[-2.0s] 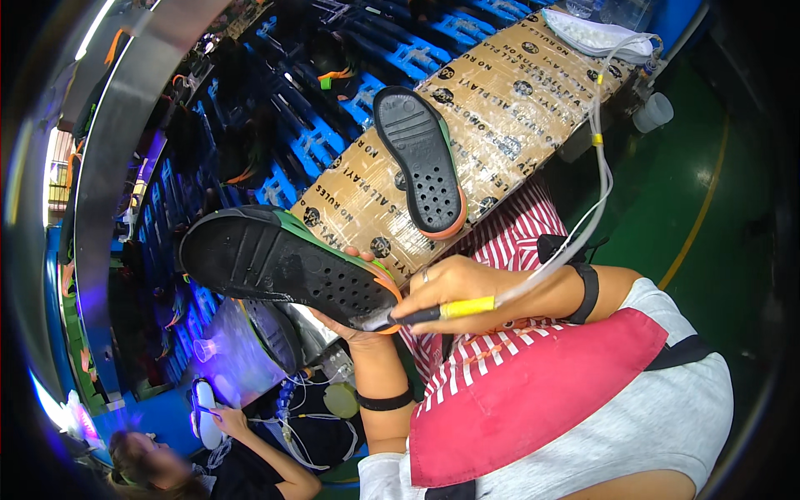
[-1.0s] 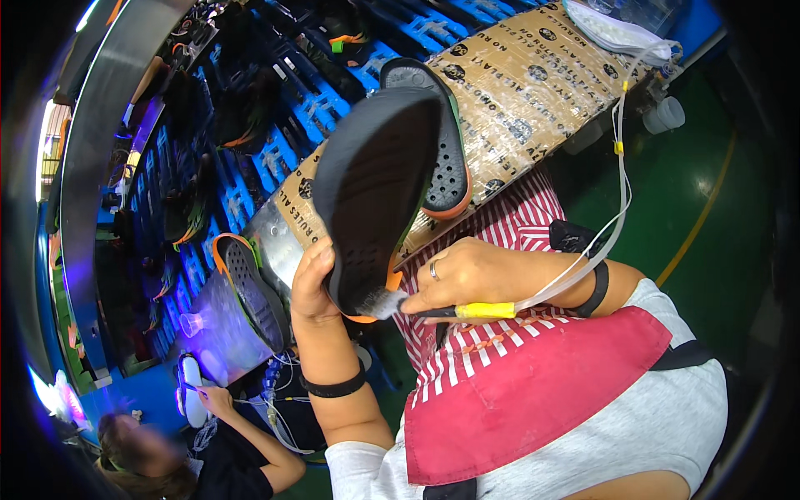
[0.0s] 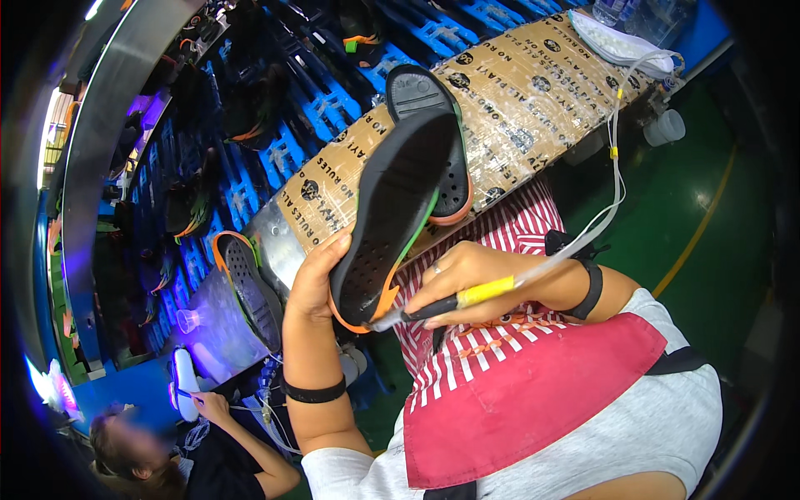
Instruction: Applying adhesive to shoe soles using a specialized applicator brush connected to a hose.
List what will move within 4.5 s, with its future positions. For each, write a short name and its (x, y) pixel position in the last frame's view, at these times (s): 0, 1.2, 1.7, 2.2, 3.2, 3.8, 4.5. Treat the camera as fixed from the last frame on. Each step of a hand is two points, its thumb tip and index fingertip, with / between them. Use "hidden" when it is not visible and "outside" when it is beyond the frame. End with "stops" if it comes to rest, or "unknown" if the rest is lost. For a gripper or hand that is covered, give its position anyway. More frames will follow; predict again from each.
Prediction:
applicator brush with yellow-taped handle and hose: (444, 305) (399, 204) (383, 241) (383, 239) (391, 315) (415, 331) (437, 336)
black shoe sole with orange heel and green trim: (394, 219) (372, 237) (382, 237) (377, 240) (321, 222) (275, 251) (289, 232)
left hand: (347, 237)/(373, 226) (339, 284)/(368, 231) (348, 293)/(384, 244) (340, 293)/(374, 239) (302, 290)/(328, 218) (275, 301)/(295, 232) (263, 299)/(299, 220)
right hand: (433, 325)/(410, 309) (374, 212)/(369, 184) (359, 253)/(355, 224) (360, 251)/(356, 224) (382, 323)/(365, 301) (400, 349)/(374, 333) (425, 351)/(398, 340)

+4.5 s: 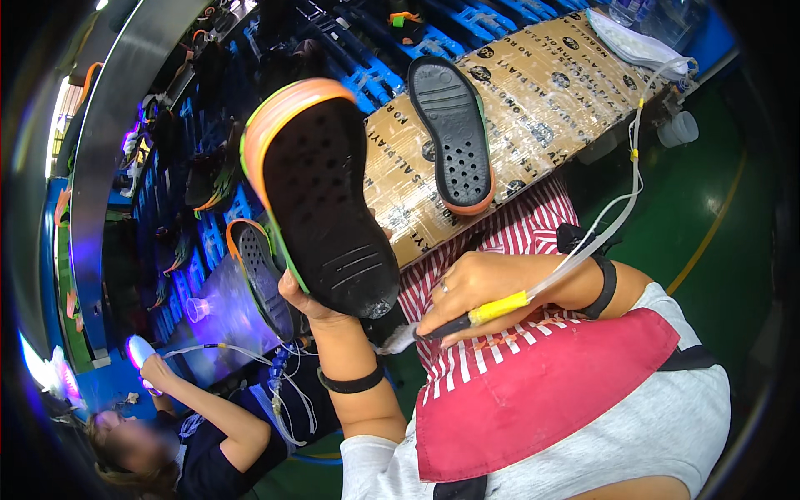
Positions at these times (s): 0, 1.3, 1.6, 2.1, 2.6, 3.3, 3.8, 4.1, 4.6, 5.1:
applicator brush with yellow-taped handle and hose: (459, 324) (463, 314) (452, 248) (460, 245) (520, 146) (540, 150) (537, 165) (519, 208) (434, 256) (442, 280)
black shoe sole with orange heel and green trim: (322, 200) (373, 258) (386, 254) (346, 244) (318, 260) stops
black shoe sole with orange heel and green trim: (452, 135) (452, 135) (452, 135) (452, 135) (452, 135) (438, 186) (433, 210) (406, 213) (419, 211) (413, 209)
left hand: (280, 279)/(321, 202) (337, 247)/(363, 228) (335, 255)/(360, 236) (309, 269)/(340, 240) (351, 258)/(332, 239) (407, 249)/(419, 221) (407, 261)/(456, 225) (388, 249)/(430, 214) (412, 246)/(443, 225) (402, 249)/(435, 224)
right hand: (445, 339)/(419, 327) (453, 321)/(428, 315) (432, 272)/(421, 253) (440, 255)/(427, 232) (499, 159)/(491, 133) (527, 160)/(516, 138) (522, 179)/(508, 155) (494, 221)/(483, 193) (432, 252)/(421, 221) (428, 277)/(414, 252)

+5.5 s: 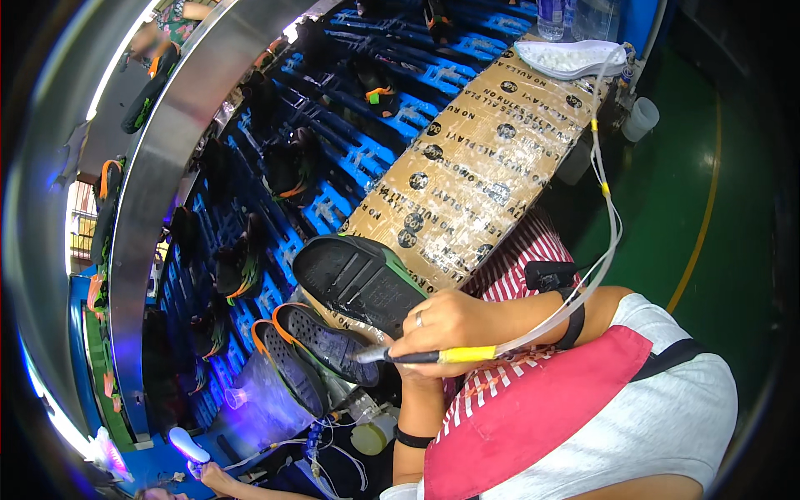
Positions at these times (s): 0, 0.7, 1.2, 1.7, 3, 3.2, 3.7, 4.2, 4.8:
applicator brush with yellow-taped handle and hose: (425, 357) (438, 355) (443, 348) (461, 355) (455, 361) (458, 328) (473, 266) (466, 262) (398, 293)
black shoe sole with orange heel and green trim: (375, 297) (337, 311) (311, 310) (345, 289) (405, 291) (365, 283) (352, 303) (388, 291) (410, 293)
left hand: (380, 330)/(406, 301) (346, 331)/(369, 294) (317, 346)/(343, 299) (336, 337)/(354, 298) (378, 309)/(393, 297) (346, 305)/(368, 291) (325, 334)/(348, 296) (362, 329)/(386, 282) (385, 336)/(420, 287)
right hand: (415, 352)/(398, 342) (425, 367)/(404, 354) (437, 367)/(415, 354) (453, 373)/(426, 365) (446, 366)/(426, 361) (456, 350)/(435, 339) (468, 283)/(451, 264) (446, 279)/(435, 263) (390, 295)/(384, 277)

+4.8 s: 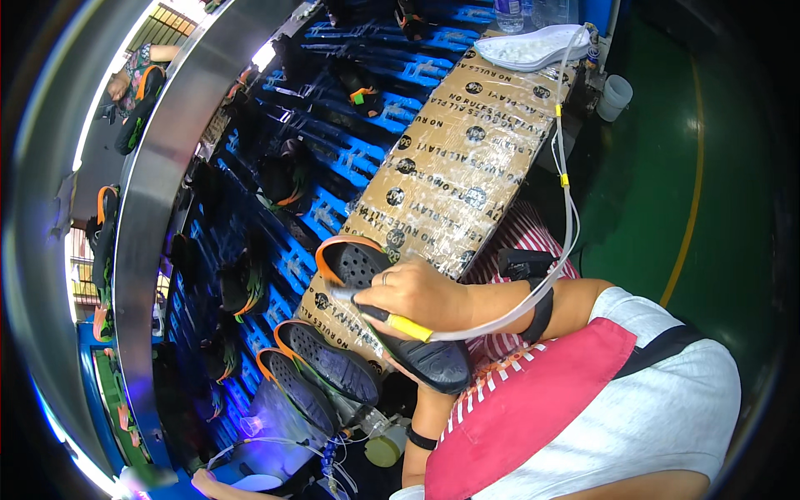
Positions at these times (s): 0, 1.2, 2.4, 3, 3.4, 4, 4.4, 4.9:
applicator brush with yellow-taped handle and hose: (381, 314) (404, 358) (441, 348) (471, 369) (471, 367) (485, 379) (476, 369) (454, 303)
black shoe sole with orange heel and green trim: (392, 312) (361, 297) (300, 331) (316, 307) (400, 298) (421, 327) (412, 337) (421, 324)
left hand: (380, 353)/(409, 301) (366, 353)/(383, 299) (309, 384)/(308, 312) (303, 383)/(331, 302) (345, 343)/(372, 300) (375, 321)/(397, 312) (370, 325)/(392, 323) (381, 343)/(406, 321)
right hand: (375, 317)/(366, 301) (396, 354)/(383, 342) (438, 378)/(411, 365) (467, 393)/(441, 387) (466, 381)/(442, 381) (488, 376)/(459, 387) (477, 371)/(449, 379) (446, 321)/(435, 310)

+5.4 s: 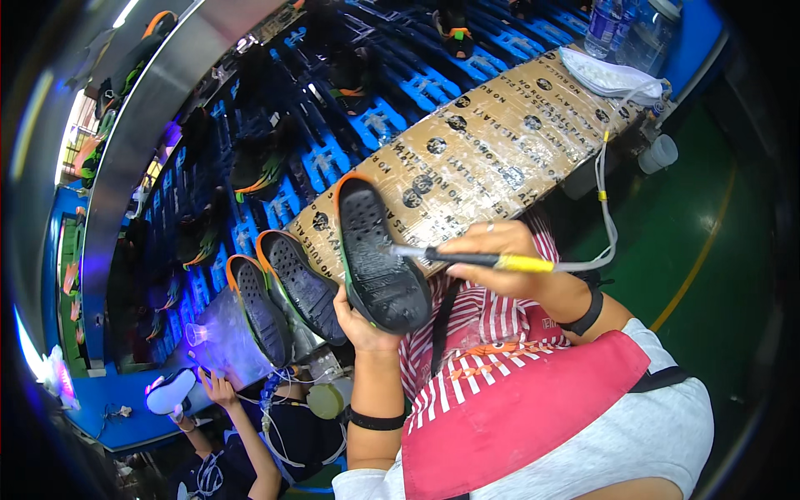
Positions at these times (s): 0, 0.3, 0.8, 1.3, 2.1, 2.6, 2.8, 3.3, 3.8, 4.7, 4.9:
applicator brush with yellow-taped handle and hose: (475, 259) (472, 237) (472, 201) (473, 141) (467, 148) (472, 155) (469, 156) (477, 154) (476, 152) stops
black shoe sole with orange heel and green trim: (380, 255) (365, 261) (323, 274) stops
black shoe sole with orange heel and green trim: hidden hidden (84, 141) (84, 141) (84, 141) (84, 141) (84, 141) (87, 142) (65, 207) (367, 222) (369, 225)
left hand: (342, 286)/(370, 257) (343, 297)/(384, 263) (310, 311)/(335, 272) (327, 349)/(343, 334) (376, 344)/(373, 327) (109, 182)/(82, 187) (99, 147)/(70, 157) (81, 145)/(80, 152) (78, 270)/(70, 237) (402, 287)/(394, 284) (400, 299)/(389, 283)
right hand: (456, 271)/(447, 252) (460, 250)/(450, 228) (465, 209)/(454, 193) (473, 141)/(459, 131) (480, 141)/(460, 139) (487, 146)/(467, 145) (487, 149)/(467, 148) (495, 147)/(472, 145) (492, 146)/(470, 141) stops

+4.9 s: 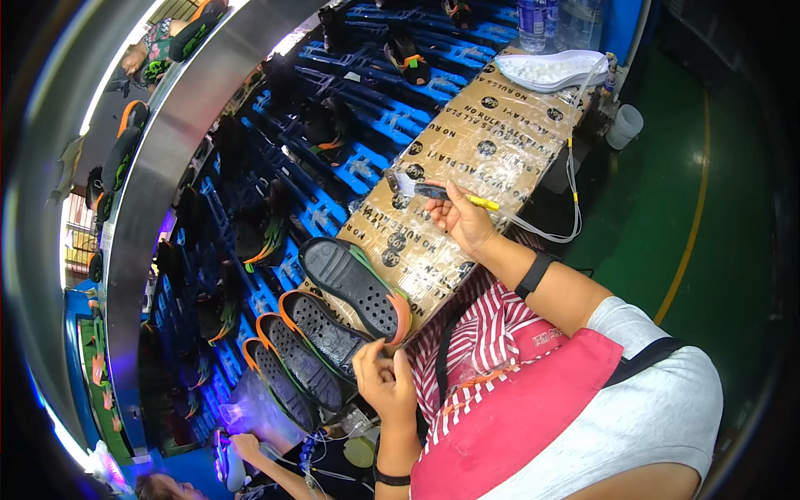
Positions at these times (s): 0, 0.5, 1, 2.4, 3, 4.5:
applicator brush with yellow-taped handle and hose: (440, 191) (391, 210) (355, 258) (382, 267) (379, 274) (379, 334)
black shoe sole with orange heel and green trim: (325, 335) (325, 335) (325, 335) (102, 371) (87, 280) (87, 280)
black shoe sole with orange heel and green trim: (356, 289) (356, 289) (356, 289) (356, 289) (356, 289) (357, 335)
left hand: (397, 354)/(383, 343) (398, 395)/(390, 383) (403, 382)/(409, 372) (134, 445)/(123, 414) (257, 343)/(235, 329) (361, 363)/(389, 329)
right hand: (451, 182)/(427, 183) (395, 201)/(377, 205) (344, 265)/(345, 263) (371, 274)/(372, 268) (367, 283)/(365, 274) (371, 348)/(354, 332)

